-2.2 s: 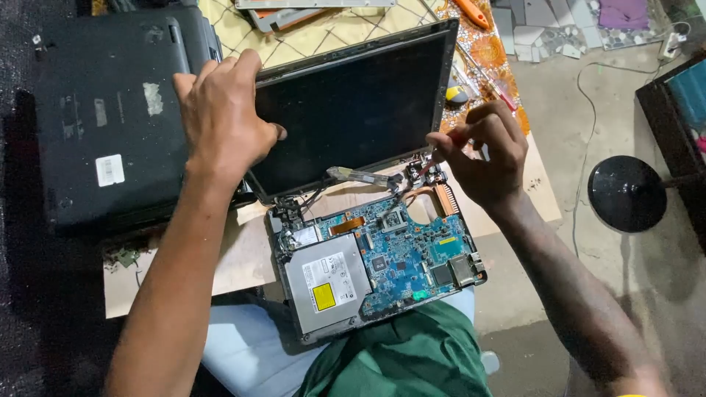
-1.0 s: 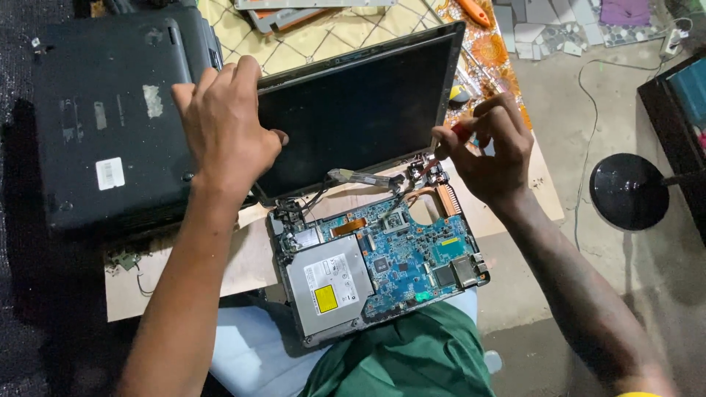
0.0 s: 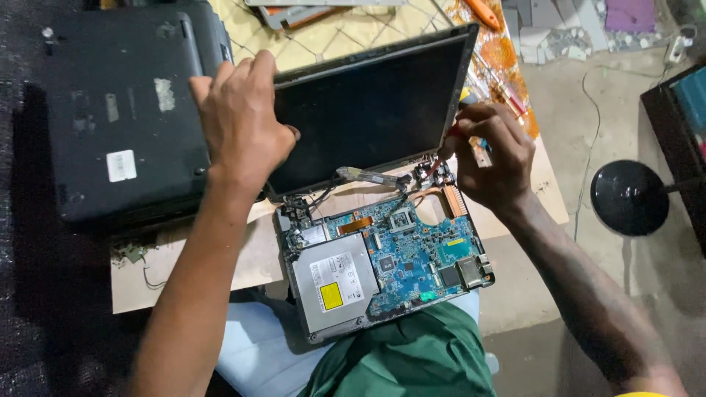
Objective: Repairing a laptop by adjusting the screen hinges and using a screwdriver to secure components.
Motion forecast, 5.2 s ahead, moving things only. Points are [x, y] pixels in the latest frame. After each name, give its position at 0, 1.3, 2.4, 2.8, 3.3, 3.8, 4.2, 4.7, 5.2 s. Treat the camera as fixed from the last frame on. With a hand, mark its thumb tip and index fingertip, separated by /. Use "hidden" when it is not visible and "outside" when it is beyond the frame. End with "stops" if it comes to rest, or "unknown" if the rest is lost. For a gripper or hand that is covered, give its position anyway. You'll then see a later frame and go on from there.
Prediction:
red screwdriver with tan grip: [456, 133] [427, 225] [409, 256] [381, 267] [381, 278] [402, 261] [416, 253] [458, 232] [519, 168]
tiny screw: hidden hidden [195, 254] [292, 288] [290, 291] [326, 269] [335, 261] [377, 233] [448, 171]
left hand: [291, 129]/[269, 78] [214, 148]/[178, 125] [191, 262]/[195, 257] [282, 288]/[285, 280] [288, 297]/[289, 287] [327, 275]/[325, 258] [340, 270]/[340, 258] [366, 265]/[363, 251] [403, 281]/[397, 255]
right hand: [457, 130]/[466, 135] [474, 209]/[484, 194] [458, 240]/[465, 228] [431, 269]/[452, 244] [437, 277]/[440, 257] [403, 272]/[456, 238] [425, 263]/[481, 241] [471, 239]/[532, 224] [523, 172]/[580, 158]

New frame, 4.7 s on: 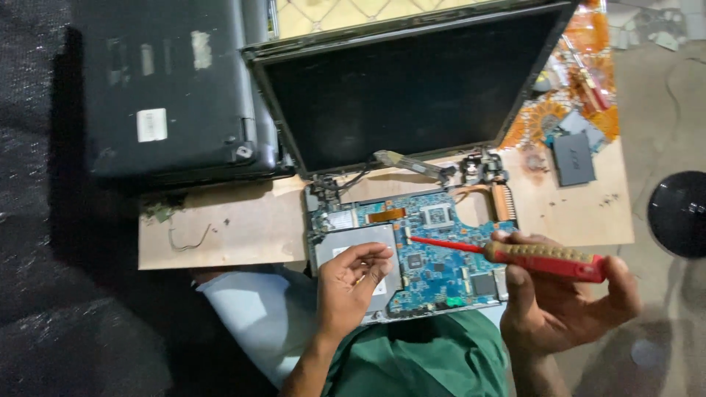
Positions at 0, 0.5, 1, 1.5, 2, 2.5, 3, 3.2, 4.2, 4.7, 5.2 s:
red screwdriver with tan grip: [505, 254] [595, 187] [556, 163] [548, 163] [525, 144] [517, 146] [515, 142] [512, 147] [504, 144] [507, 144] [499, 146]
tiny screw: [409, 238] [503, 177] [486, 162] [481, 164] hidden hidden hidden hidden hidden hidden hidden
left hand: [390, 265]/[388, 248] [427, 285]/[425, 256] [427, 279]/[425, 260] [425, 281]/[425, 261] stops
right hand: [520, 264]/[606, 263] [598, 191]/[688, 189] [553, 171]/[614, 160] [543, 170]/[598, 158] [556, 139]/[568, 125] [513, 134]/[544, 129] [503, 140]/[540, 131] [500, 131]/[539, 133] [521, 131]/[537, 130] [515, 128]/[541, 129] [506, 127]/[534, 136]

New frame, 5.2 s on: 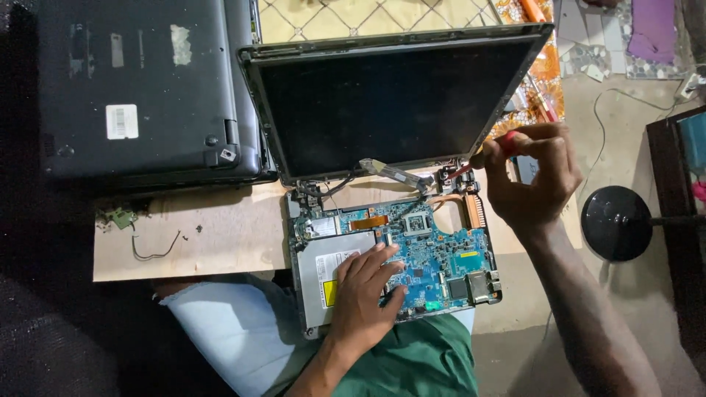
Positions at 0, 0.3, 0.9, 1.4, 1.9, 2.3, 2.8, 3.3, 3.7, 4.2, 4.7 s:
red screwdriver with tan grip: [482, 158] [481, 159] [487, 178] [480, 244] [463, 258] [453, 267] [445, 296] [434, 301] [434, 299] [428, 324] [445, 306]
tiny screw: hidden hidden hidden hidden [200, 225] [217, 246] [334, 284] [325, 288] [331, 292] [335, 289] [342, 281]
left hand: [405, 286]/[405, 267] [406, 287]/[407, 271] [188, 251]/[190, 238] [192, 235]/[193, 223] [197, 231]/[200, 227] [217, 251]/[219, 246] [321, 288]/[321, 278] [324, 293]/[319, 282] [330, 295]/[325, 284] [337, 292]/[330, 284] [337, 292]/[334, 272]
right hand: [488, 140]/[513, 149] [482, 138]/[504, 149] [498, 181]/[485, 180] [464, 320]/[479, 246] [519, 250]/[519, 234] [503, 269]/[530, 246] [497, 315]/[540, 295] [522, 309]/[497, 293] [479, 327]/[527, 287] [478, 373]/[475, 322] [476, 286]/[464, 290]

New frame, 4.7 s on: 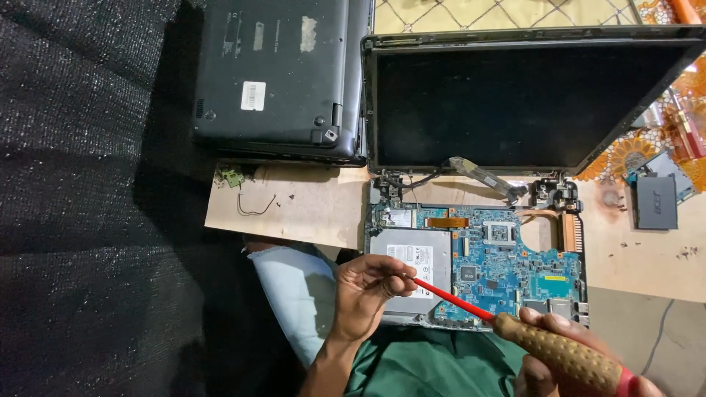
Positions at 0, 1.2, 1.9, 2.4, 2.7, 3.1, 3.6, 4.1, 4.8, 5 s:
red screwdriver with tan grip: [512, 329] [635, 212] [629, 205] [624, 182] [615, 174] [611, 171] [601, 159] [604, 162] [596, 167] [602, 171]
tiny screw: [407, 276] [561, 191] [556, 190] hidden hidden hidden hidden hidden hidden hidden
left hand: [402, 284]/[402, 265] [458, 319]/[447, 290] [458, 320]/[449, 291] [458, 321]/[449, 292] stops
right hand: [554, 317]/[537, 318] [646, 219]/outside [631, 211]/[703, 216] [628, 189]/[693, 175] [624, 166]/[677, 167] [609, 154]/[652, 169] [605, 138]/[637, 145] [631, 147]/[631, 155] [620, 153]/[649, 147] [605, 153]/[642, 165]

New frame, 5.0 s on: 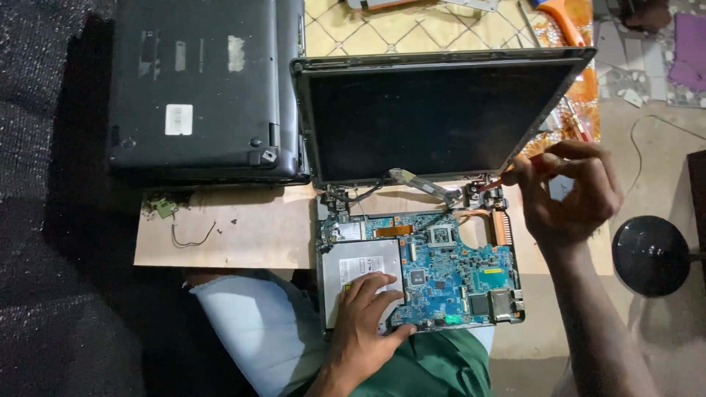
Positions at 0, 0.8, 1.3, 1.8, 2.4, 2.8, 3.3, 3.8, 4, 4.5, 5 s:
red screwdriver with tan grip: [518, 173] [525, 171] [520, 170] [517, 173] [481, 115] hidden hidden hidden hidden [534, 159] [533, 156]
left hand: [414, 329]/[402, 299] [415, 326]/[404, 298] [415, 327]/[405, 298] [414, 327]/[404, 297] [352, 238]/[333, 210] [344, 231]/[335, 226] [348, 233]/[335, 219] [349, 234]/[336, 214] [355, 236]/[342, 205] [351, 234]/[338, 201] [354, 234]/[343, 219]
right hand: [519, 158]/[547, 166] [544, 153]/[560, 161] [515, 163]/[553, 163] [519, 166]/[552, 170] [447, 97]/[462, 77] [392, 96]/[392, 56] [401, 97]/[421, 63] [386, 109]/[413, 78] [390, 114]/[411, 82] [390, 123]/[400, 83] [389, 101]/[398, 62]

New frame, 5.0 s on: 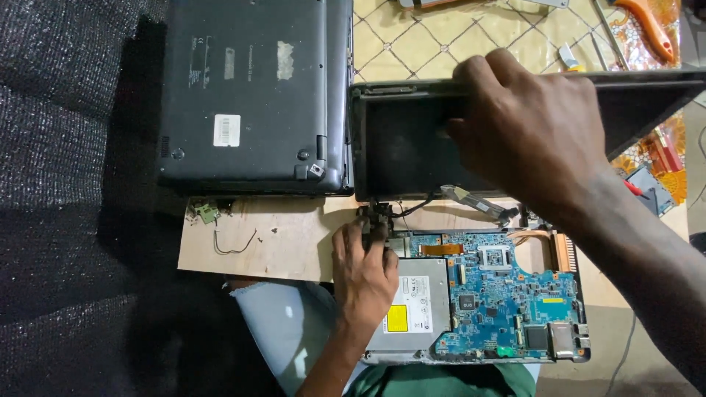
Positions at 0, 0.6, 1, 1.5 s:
open laptop with exposed motherboard: [472, 217] [465, 211] [455, 208] [457, 223]
red screwdriver with tan grip: [631, 187] [545, 166] [499, 155] hidden
right hand: [451, 115]/[464, 72] [448, 119]/[472, 90] [465, 128]/[482, 108] [484, 166]/[503, 150]

